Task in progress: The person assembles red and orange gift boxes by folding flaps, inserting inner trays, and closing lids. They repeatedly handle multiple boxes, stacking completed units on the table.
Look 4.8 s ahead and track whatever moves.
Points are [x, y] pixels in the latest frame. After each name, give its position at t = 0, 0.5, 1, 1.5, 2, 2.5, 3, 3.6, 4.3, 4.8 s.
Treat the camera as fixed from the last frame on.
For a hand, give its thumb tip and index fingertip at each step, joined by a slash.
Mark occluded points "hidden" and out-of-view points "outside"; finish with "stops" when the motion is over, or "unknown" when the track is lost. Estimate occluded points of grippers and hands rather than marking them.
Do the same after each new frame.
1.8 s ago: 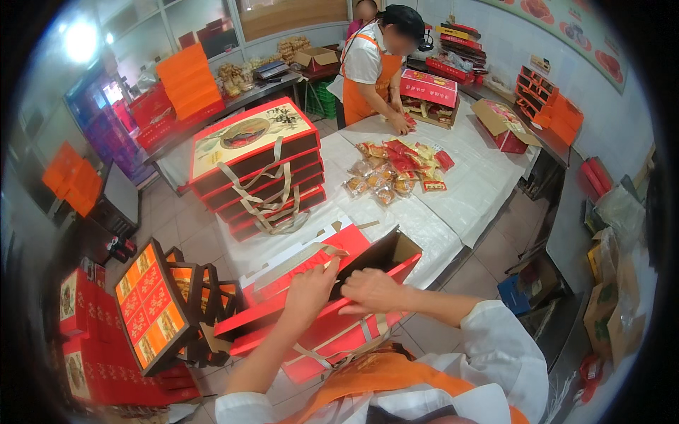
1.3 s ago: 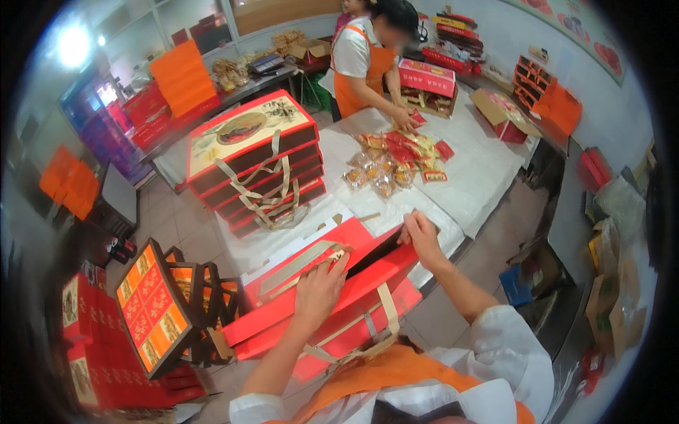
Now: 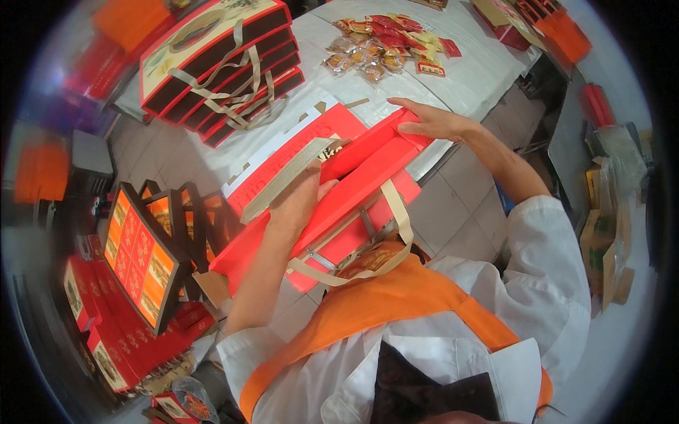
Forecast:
left hand: [335, 180]/[313, 174] [334, 172]/[320, 173] [334, 169]/[321, 168] [337, 171]/[325, 169] [337, 171]/[324, 171] [334, 170]/[327, 167] [303, 207]/[291, 203] [203, 292]/[193, 275] [236, 274]/[229, 266] [237, 271]/[213, 258]
right hand: [401, 128]/[391, 101] [404, 120]/[405, 110] [411, 139]/[409, 127] [422, 135]/[417, 131] [393, 70]/[394, 44] [358, 153]/[349, 141] [341, 172]/[336, 157] [310, 203]/[312, 183] [307, 207]/[310, 187] [303, 210]/[306, 190]

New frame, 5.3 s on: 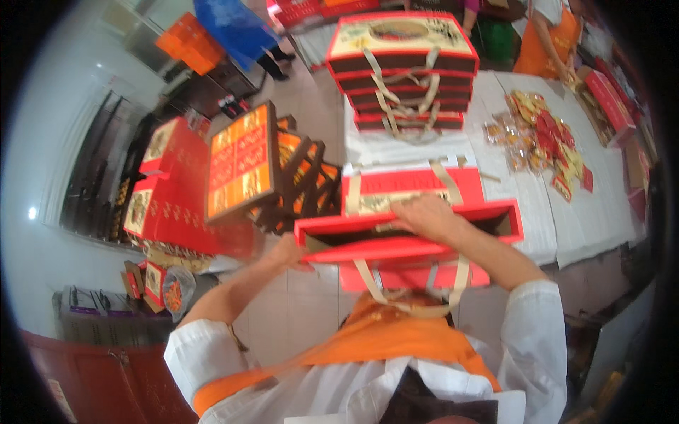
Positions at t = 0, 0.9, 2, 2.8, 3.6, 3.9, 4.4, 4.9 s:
red gift box sleeve with cream picture and ribbon handles: [406, 233] [411, 215] [253, 148] [253, 148] [253, 148] [253, 148] [263, 158] [262, 150]
brown tray of red and orange small boxes: [240, 162] [240, 162] [247, 167] [240, 170] [272, 193] [280, 202] [304, 271] [289, 233]
left hand: [314, 248]/[315, 239] [357, 278]/[350, 250] [216, 190]/[219, 192] [217, 183]/[228, 182] [234, 247]/[239, 256] [223, 188]/[225, 180] [264, 181]/[270, 178] [250, 151]/[250, 169]
right hand: [391, 228]/[402, 210] [477, 249]/[477, 237] [282, 175]/[299, 170] [298, 152]/[315, 152] [276, 241]/[287, 239] [290, 257]/[302, 253] [318, 345]/[329, 337] [312, 278]/[322, 274]

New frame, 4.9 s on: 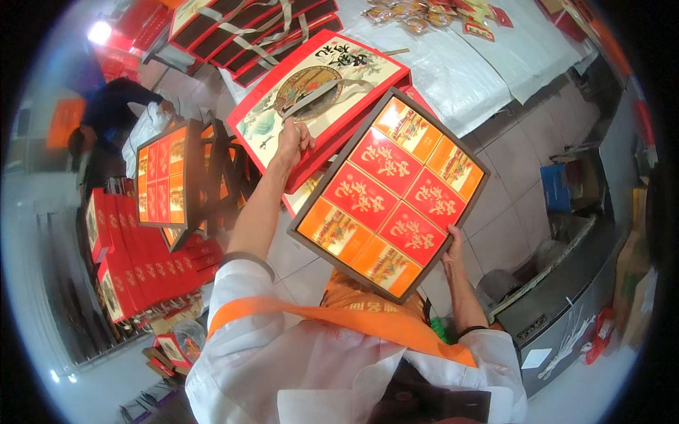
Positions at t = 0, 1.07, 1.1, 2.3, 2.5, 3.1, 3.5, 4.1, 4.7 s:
red gift box sleeve with cream picture and ribbon handles: [316, 104] [316, 108] [316, 108] [318, 105] [316, 107] [318, 109] [320, 110] [326, 113] [316, 103]
left hand: [291, 114]/[305, 137] [299, 202]/[302, 198] [297, 201]/[303, 196] [288, 177]/[285, 179] [291, 184]/[285, 184] [287, 186]/[286, 186] [283, 188]/[292, 186] [289, 177]/[286, 180] [281, 177]/[278, 175]
right hand: [450, 225]/[442, 218] [408, 77]/[413, 84] [407, 79]/[414, 86] [418, 80]/[406, 90] [420, 81]/[407, 91] [420, 83]/[409, 94] [422, 83]/[412, 93] [414, 67]/[410, 77] [421, 69]/[415, 78]

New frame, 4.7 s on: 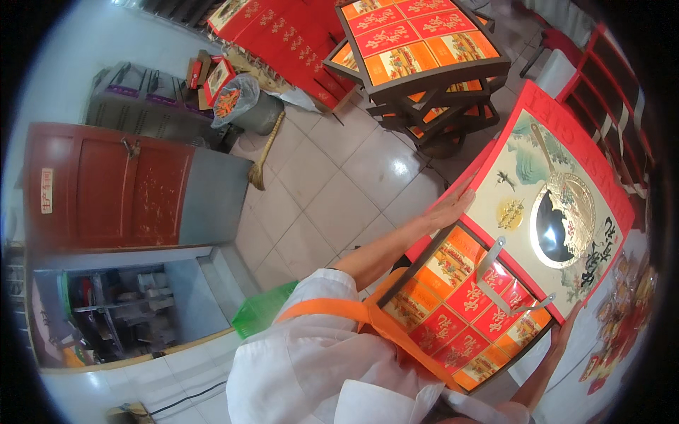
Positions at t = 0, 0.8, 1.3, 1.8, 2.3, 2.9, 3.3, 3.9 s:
brown tray of red and orange small boxes: [467, 313] [467, 312] [471, 308] [471, 314] [466, 317] [481, 312] [486, 307] [480, 307]
left hand: [475, 191]/[472, 179] [469, 188]/[468, 175] [473, 187]/[471, 174] [463, 190]/[463, 180] [449, 191]/[455, 195] [442, 196]/[442, 197] [440, 191]/[440, 191] [437, 185]/[444, 187]
right hand: [580, 305]/[572, 295] [575, 302]/[565, 288] [572, 307]/[563, 292] [572, 307]/[564, 289] [570, 310]/[560, 296] [586, 297]/[577, 293] [607, 243]/[593, 232] [593, 278]/[584, 266]

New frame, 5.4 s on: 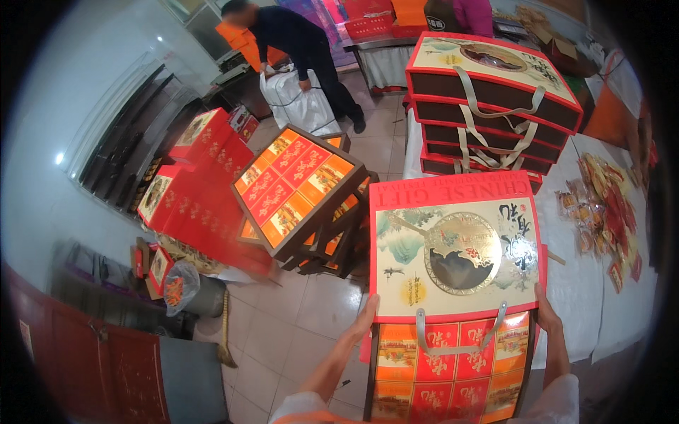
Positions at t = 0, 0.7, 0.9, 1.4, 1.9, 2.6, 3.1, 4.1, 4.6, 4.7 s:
red gift box sleeve with cream picture and ribbon handles: [454, 252] [454, 253] [454, 259] [454, 260] [469, 265] [469, 260] [467, 259] [427, 253] [427, 250] [433, 248]
brown tray of red and orange small boxes: [451, 373] [447, 374] [445, 371] [440, 375] [442, 371] [437, 360] [442, 368] [449, 376] stops
left hand: [376, 295]/[384, 295] [376, 197]/[374, 192] [383, 189]/[382, 186] [406, 272]/[415, 250] [429, 280]/[421, 299] [417, 234]/[408, 262] [433, 265]/[421, 287] [386, 316]/[378, 308] [349, 293]/[346, 284] [355, 284]/[353, 276]
right hand: [540, 283]/[523, 285] [543, 289]/[530, 291] [544, 291]/[532, 294] [541, 347]/[541, 342] outside/[439, 414] [446, 412]/[443, 401] [452, 418]/[441, 409] [512, 283]/[507, 286] [509, 311]/[507, 293] [508, 311]/[507, 292]

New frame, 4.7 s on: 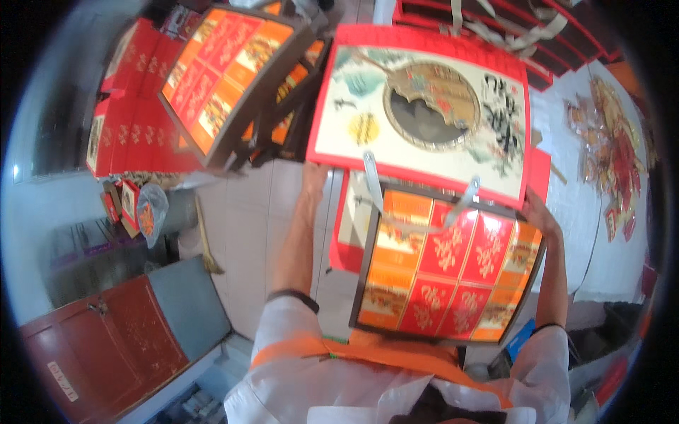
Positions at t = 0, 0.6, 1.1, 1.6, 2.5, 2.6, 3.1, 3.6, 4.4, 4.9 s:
red gift box sleeve with cream picture and ribbon handles: [424, 111] [446, 116] [471, 123] [477, 126] [483, 126] [482, 126] [472, 136] [472, 136] [471, 138] [464, 136]
left hand: [330, 156]/[327, 147] [356, 169]/[356, 159] [382, 171]/[378, 156] [382, 171]/[383, 162] [389, 166]/[393, 151] [392, 150]/[389, 150] [374, 156]/[377, 158] [369, 156]/[380, 160] [370, 156]/[373, 153] [377, 140]/[379, 142]
right hand: [514, 202]/[513, 179] [526, 203]/[523, 194] [537, 210]/[534, 203] [538, 213]/[534, 207] [542, 217]/[539, 208] [543, 218]/[540, 209] [540, 225]/[534, 214] [551, 191]/[539, 190] [552, 199]/[540, 196] [552, 193]/[537, 193]

